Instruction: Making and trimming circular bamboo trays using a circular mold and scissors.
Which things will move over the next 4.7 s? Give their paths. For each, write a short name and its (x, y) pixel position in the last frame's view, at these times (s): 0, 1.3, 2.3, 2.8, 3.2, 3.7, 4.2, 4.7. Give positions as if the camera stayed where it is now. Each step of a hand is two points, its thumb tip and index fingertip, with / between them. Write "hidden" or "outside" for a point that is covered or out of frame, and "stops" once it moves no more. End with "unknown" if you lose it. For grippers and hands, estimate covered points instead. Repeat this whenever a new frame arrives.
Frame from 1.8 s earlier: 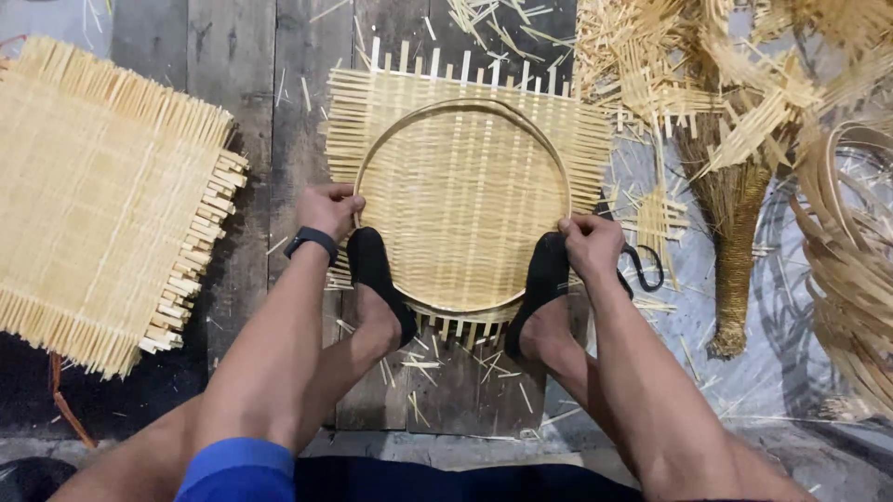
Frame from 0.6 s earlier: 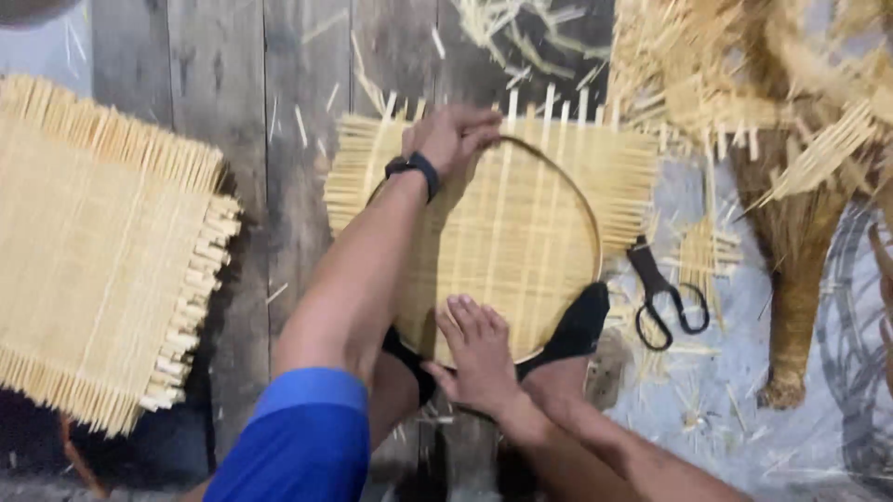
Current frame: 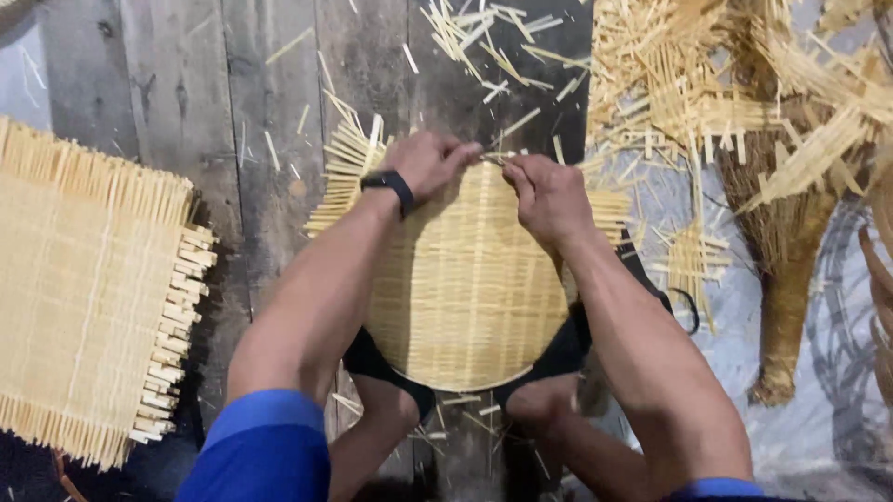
thin bamboo hoop: (472, 273) (465, 280) (441, 254) (437, 247) (442, 246) (463, 273) (460, 289) (473, 304)
woven bamboo mat: (472, 273) (465, 280) (441, 256) (437, 249) (442, 246) (463, 273) (460, 289) (476, 303)
round wooden mold: hidden hidden hidden hidden hidden (463, 284) (461, 301) (477, 319)
left hand: (479, 152)/(464, 163) (420, 163)/(406, 179) (294, 208)/(296, 219) (318, 225)/(317, 223) (284, 212)/(311, 213) (318, 231)/(342, 231) (454, 313)/(383, 287) (427, 314)/(407, 264)
right hand: (509, 173)/(508, 165) (549, 189)/(544, 212) (671, 251)/(655, 257) (586, 318)/(587, 314) (578, 267)/(584, 267) (615, 286)/(581, 270) (486, 293)/(488, 238) (496, 305)/(516, 253)

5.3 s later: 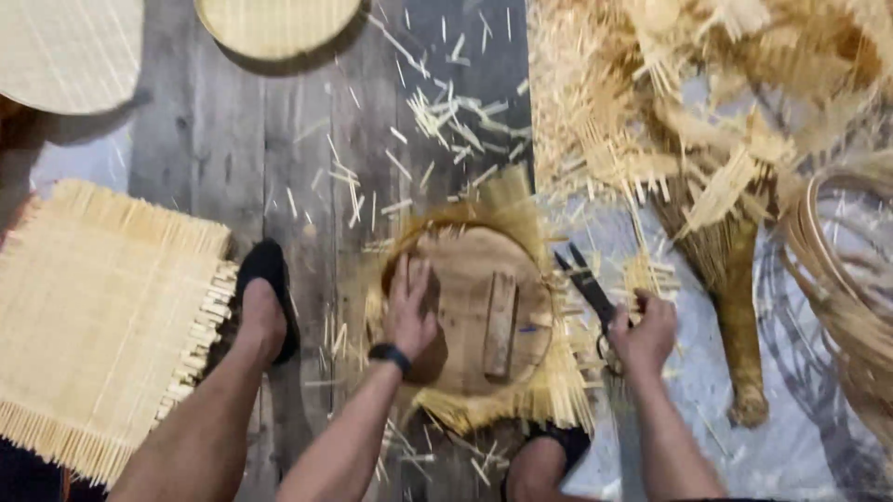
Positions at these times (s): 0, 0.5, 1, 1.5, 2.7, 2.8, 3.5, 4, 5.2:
thin bamboo hoop: (466, 310) (459, 297) (458, 300) (453, 304) (454, 306) (455, 309) (446, 315) stops
woven bamboo mat: (469, 312) (465, 301) (464, 303) (455, 308) (451, 311) (452, 314) (443, 315) stops
round wooden mold: (466, 312) (459, 299) (459, 302) (455, 306) (456, 309) (457, 311) (447, 315) stops
black scissors: (597, 300) (614, 338) (573, 317) (571, 290) (561, 267) (553, 262) (562, 274) (557, 270) (562, 280)
woven bamboo offcut strip: hidden hidden hidden hidden (536, 210) (536, 210) (527, 224) (547, 232) (582, 258)
left hand: (430, 313)/(426, 263) (501, 337)/(497, 272) (500, 335)/(499, 272) (494, 344)/(493, 278) (453, 364)/(493, 317) (451, 359)/(492, 317) (430, 357)/(470, 351) (432, 370)/(463, 363) (500, 366)/(474, 280)
right hand: (620, 311)/(632, 298) (615, 370)/(627, 363) (578, 350)/(593, 344) (583, 311)/(602, 312) (566, 290)/(598, 279) (558, 290)/(588, 277) (578, 293)/(595, 289) (573, 296)/(584, 283) (572, 296)/(594, 283)

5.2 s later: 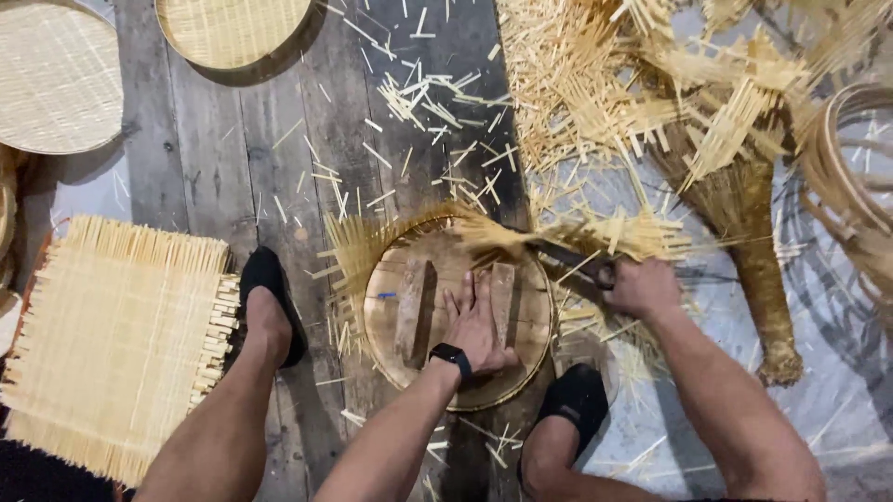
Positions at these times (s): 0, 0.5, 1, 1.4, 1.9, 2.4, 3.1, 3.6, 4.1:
black scissors: (579, 261) (585, 281) (571, 276) (561, 273) (532, 245) (542, 251) (564, 259) (567, 260) (535, 241)
woven bamboo offcut strip: (600, 234) (624, 243) (610, 252) (608, 241) (624, 223) (606, 213) (594, 278) (586, 283) (598, 265)
left hand: (516, 355)/(481, 270) (488, 373)/(494, 289) (466, 379)/(495, 314) (461, 367)/(497, 323) (451, 369)/(492, 339) (446, 366)/(484, 358) (513, 315)/(431, 270) (517, 339)/(450, 272) (510, 355)/(464, 270)
right hand: (594, 276)/(620, 259) (601, 290)/(602, 263) (600, 285)/(607, 270) (574, 292)/(583, 278) (566, 283)/(582, 272) (565, 278)/(587, 268) (605, 263)/(598, 262) (584, 264)/(584, 268) (653, 146)/(664, 164)

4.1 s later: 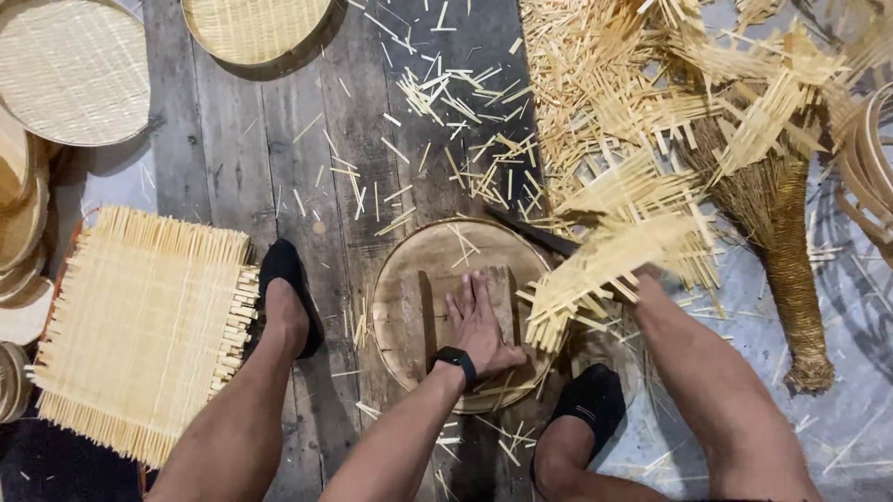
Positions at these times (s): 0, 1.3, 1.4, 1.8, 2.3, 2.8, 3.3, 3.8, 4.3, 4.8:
thin bamboo hoop: (465, 314) (474, 315) (475, 308) (486, 325) (487, 323) (482, 314) (482, 312) (482, 299) (482, 264) (489, 264)
round wooden mold: (465, 315) (484, 314) (484, 314) (484, 314) (484, 314) (487, 311) (484, 309) (475, 301) (472, 268) (484, 267)
black scissors: (550, 240) (642, 250) (637, 254) stops
left hand: (522, 355)/(476, 269) (473, 246)/(463, 239) (452, 208)/(450, 212) (493, 223)/(480, 225) (475, 220)/(469, 217) (399, 272)/(392, 275) (397, 277)/(388, 285) (395, 312)/(394, 321) (427, 333)/(431, 335) (463, 353)/(461, 355)
right hand: (674, 143)/(685, 160) (632, 286)/(671, 288) (639, 302)/(672, 285) (567, 293)/(573, 293) (576, 295)/(577, 298) (583, 303)/(586, 305) (566, 323)/(573, 319) (568, 302)/(567, 303) (570, 293)/(569, 299) (577, 302)/(579, 307)

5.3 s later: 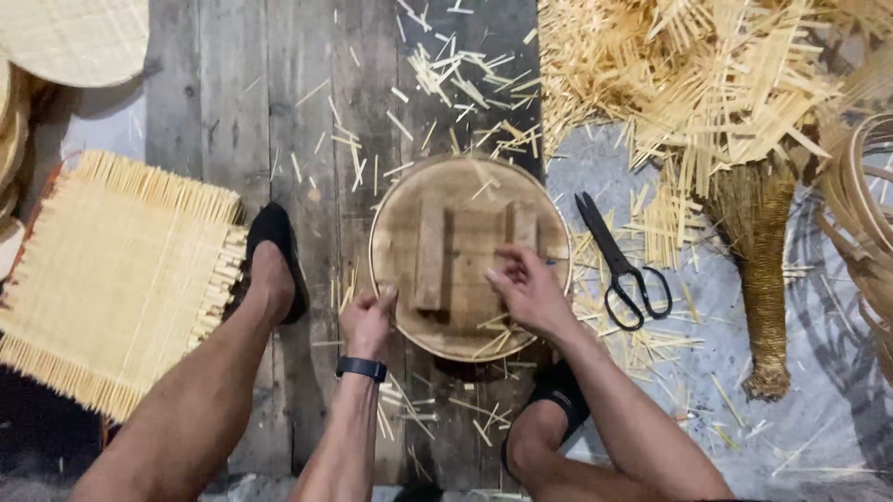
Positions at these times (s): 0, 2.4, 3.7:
thin bamboo hoop: (470, 258) outside outside
left hand: (394, 291)/(385, 296) (382, 167)/(366, 151) (221, 304)/(225, 287)

